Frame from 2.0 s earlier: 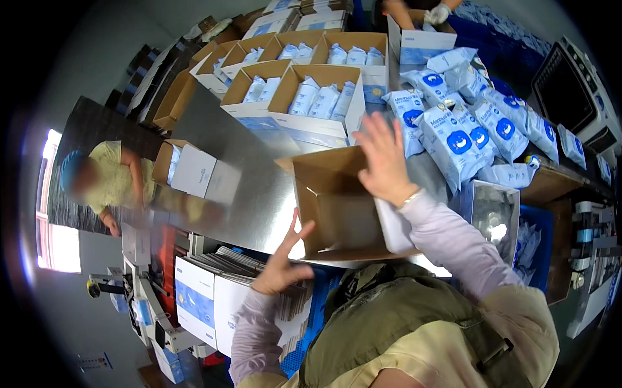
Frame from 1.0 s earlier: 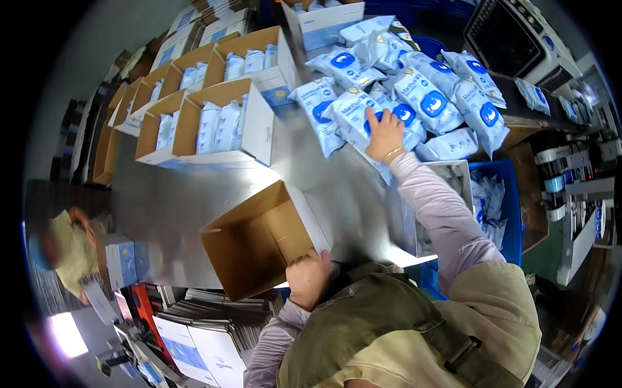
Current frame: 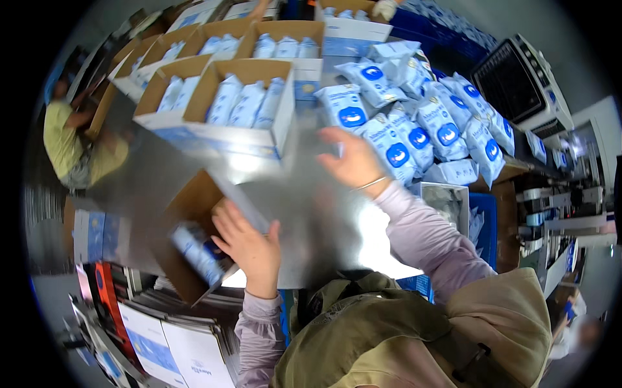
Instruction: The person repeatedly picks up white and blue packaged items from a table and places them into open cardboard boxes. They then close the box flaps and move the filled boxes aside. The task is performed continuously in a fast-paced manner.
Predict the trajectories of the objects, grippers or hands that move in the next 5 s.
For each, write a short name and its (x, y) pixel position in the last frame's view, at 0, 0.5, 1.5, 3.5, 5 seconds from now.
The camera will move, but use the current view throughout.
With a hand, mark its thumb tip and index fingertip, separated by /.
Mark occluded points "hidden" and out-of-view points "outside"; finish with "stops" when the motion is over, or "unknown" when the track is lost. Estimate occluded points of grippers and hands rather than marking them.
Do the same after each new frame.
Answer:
white and blue cardboard box: (209, 238) (202, 236) (202, 236) (286, 223) (231, 149)
blue wet wipes pack: (345, 109) (335, 105) (192, 230) (289, 238) (236, 147)
blue wet wipes pack: (389, 150) (380, 143) (210, 229) (261, 141) (261, 141)
left hand: (280, 221)/(247, 200) (350, 125)/(321, 104) (201, 246)/(202, 231) (334, 197)/(321, 189) (244, 286)/(238, 273)
right hand: (319, 167)/(324, 138) (387, 174)/(391, 146) (206, 232)/(215, 196) (437, 236)/(440, 228) (393, 196)/(394, 187)

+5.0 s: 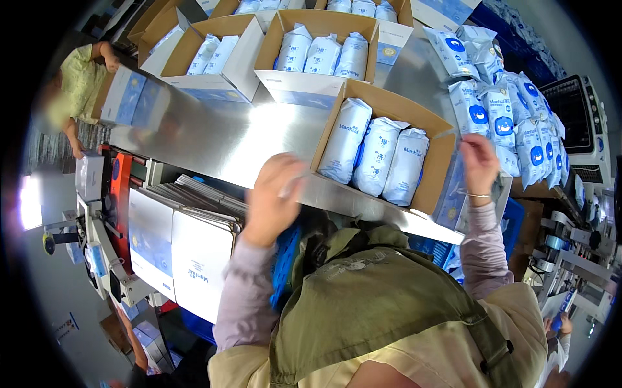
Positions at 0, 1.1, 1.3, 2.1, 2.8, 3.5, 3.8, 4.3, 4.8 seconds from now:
white and blue cardboard box: (183, 252) (353, 134) (348, 162) (349, 165) (312, 157) (329, 156) (306, 148) (293, 123) (293, 123)
blue wet wipes pack: (471, 112) (471, 112) (471, 112) (471, 112) (442, 100) (325, 144) (279, 164) (355, 138) (355, 138)
blue wet wipes pack: hidden hidden hidden hidden hidden hidden hidden (463, 102) (432, 108)
blue wet wipes pack: hidden hidden hidden hidden hidden hidden hidden (499, 110) (472, 102)
left hand: (299, 181)/(300, 163) (208, 174)/(221, 161) (229, 144)/(244, 132) (279, 181)/(291, 175) (385, 179)/(374, 169) (410, 180)/(399, 170) (389, 194)/(384, 177) (456, 106)/(474, 100) (426, 102)/(411, 90)
right hand: (462, 145)/(466, 138) (495, 104)/(489, 98) (471, 135)/(475, 112) (400, 196)/(407, 148) (429, 123)/(442, 101) (314, 126)/(314, 135) (283, 173)/(289, 157) (484, 134)/(499, 118) (458, 110)/(462, 108)

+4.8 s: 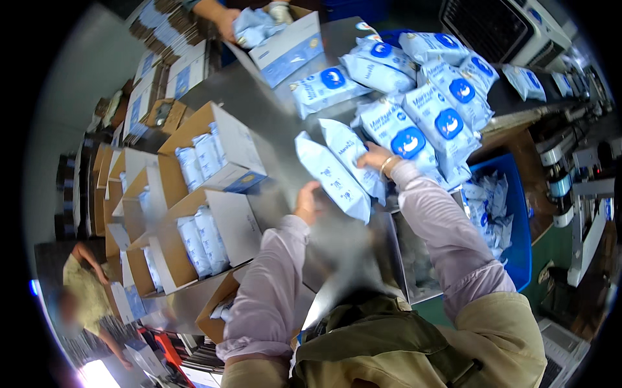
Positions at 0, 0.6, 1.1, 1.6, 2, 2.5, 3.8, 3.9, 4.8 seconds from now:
white and blue cardboard box: (225, 308) (225, 308) (225, 308) (225, 308) (278, 297) (293, 286) (301, 290) (300, 287) hidden
blue wet wipes pack: (332, 179) (176, 350) (265, 322) (274, 315) (287, 305) (299, 293) (298, 297) (298, 297) hidden
blue wet wipes pack: (353, 157) outside (250, 366) (283, 328) (303, 299) (328, 291) (328, 291) (328, 291) hidden
left hand: (319, 184)/(303, 176) (210, 364)/(194, 332) (267, 329)/(253, 311) (268, 301)/(246, 280) (281, 265)/(273, 268) (314, 250)/(302, 249) (306, 337)/(295, 332) (301, 335)/(296, 334) (253, 318)/(237, 306)
right hand: (356, 163)/(366, 145) (245, 369)/(211, 351) (279, 332)/(257, 307) (270, 274)/(270, 270) (426, 241)/(424, 228) (449, 238)/(453, 222) (390, 278)/(395, 279) (426, 249)/(430, 248) (422, 242)/(421, 239)

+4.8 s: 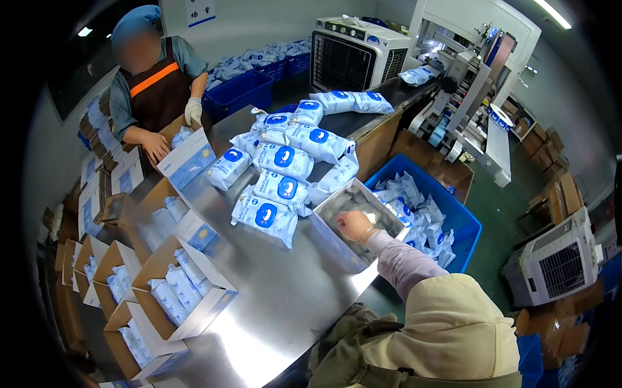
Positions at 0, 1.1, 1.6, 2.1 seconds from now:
blue wet wipes pack: (321, 143) (327, 125) (293, 131) (325, 136)
unsealed blue wet wipes pack: (420, 75) (387, 75) (378, 83) (382, 81)
left hand: (242, 350)/(223, 343) (344, 134)/(318, 119) (271, 138)/(285, 129) (306, 140)/(316, 136)
right hand: (342, 224)/(340, 224) (367, 104)/(372, 84) (382, 91)/(387, 88) (388, 83)/(389, 79)

